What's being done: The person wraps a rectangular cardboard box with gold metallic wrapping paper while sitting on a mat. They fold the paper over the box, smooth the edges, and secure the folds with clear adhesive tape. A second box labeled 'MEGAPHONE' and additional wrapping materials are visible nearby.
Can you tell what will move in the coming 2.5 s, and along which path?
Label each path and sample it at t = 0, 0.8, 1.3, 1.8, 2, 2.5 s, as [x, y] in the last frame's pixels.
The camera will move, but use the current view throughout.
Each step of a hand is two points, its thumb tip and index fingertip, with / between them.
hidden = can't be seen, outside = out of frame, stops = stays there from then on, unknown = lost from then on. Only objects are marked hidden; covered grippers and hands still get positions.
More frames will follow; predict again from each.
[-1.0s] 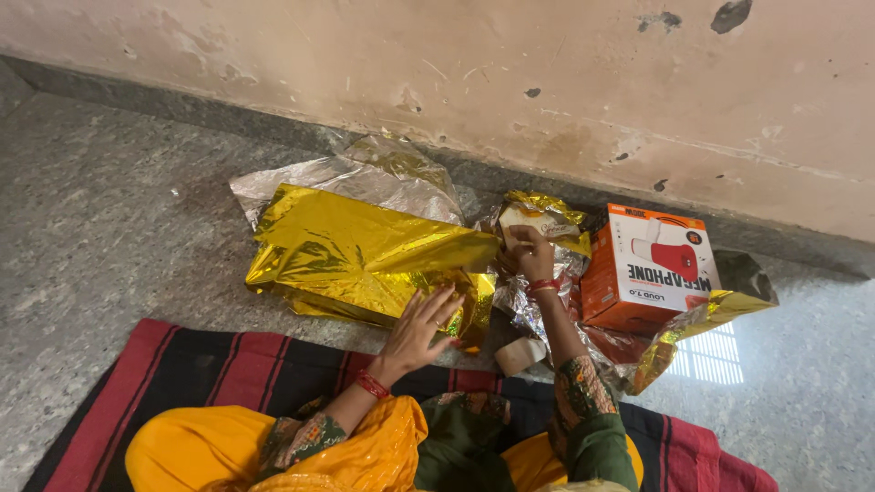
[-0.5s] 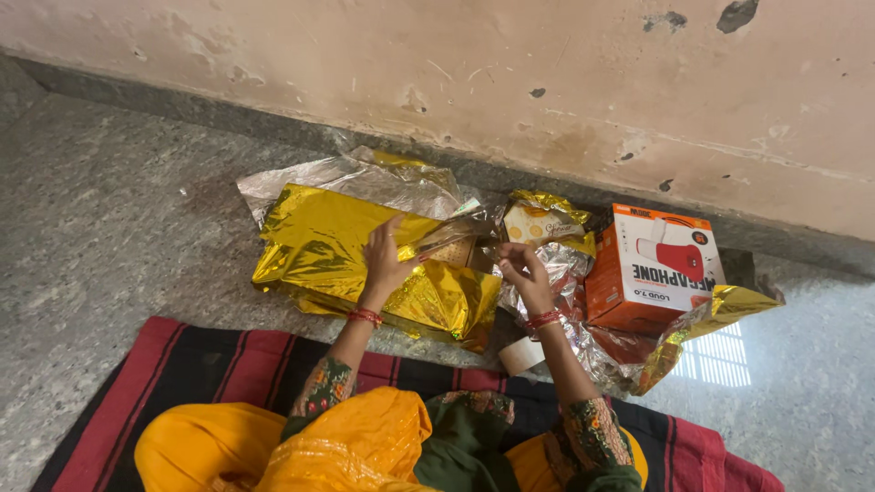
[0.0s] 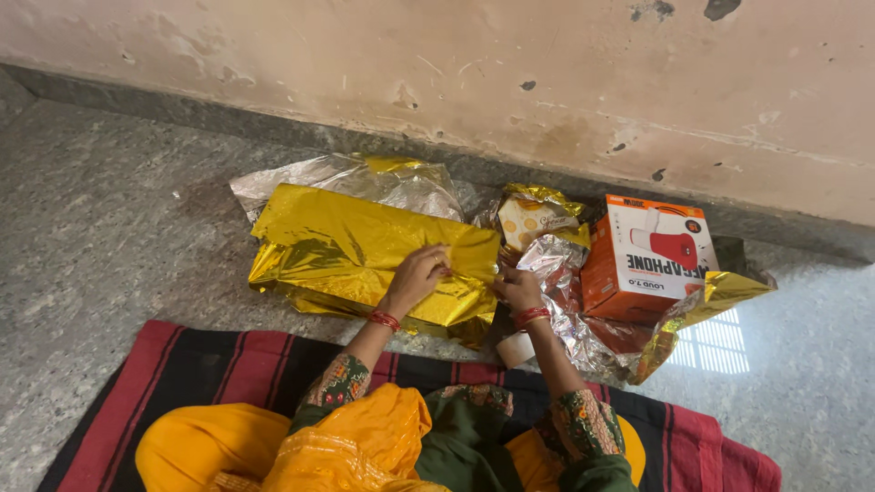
left hand: [439, 268]/[442, 267] [467, 308]/[470, 293] [461, 301]/[470, 292] stops
right hand: [492, 282]/[494, 284] [500, 273]/[504, 265] [496, 246]/[489, 233] [491, 241]/[486, 223] [483, 246]/[482, 225] [486, 247]/[486, 233]

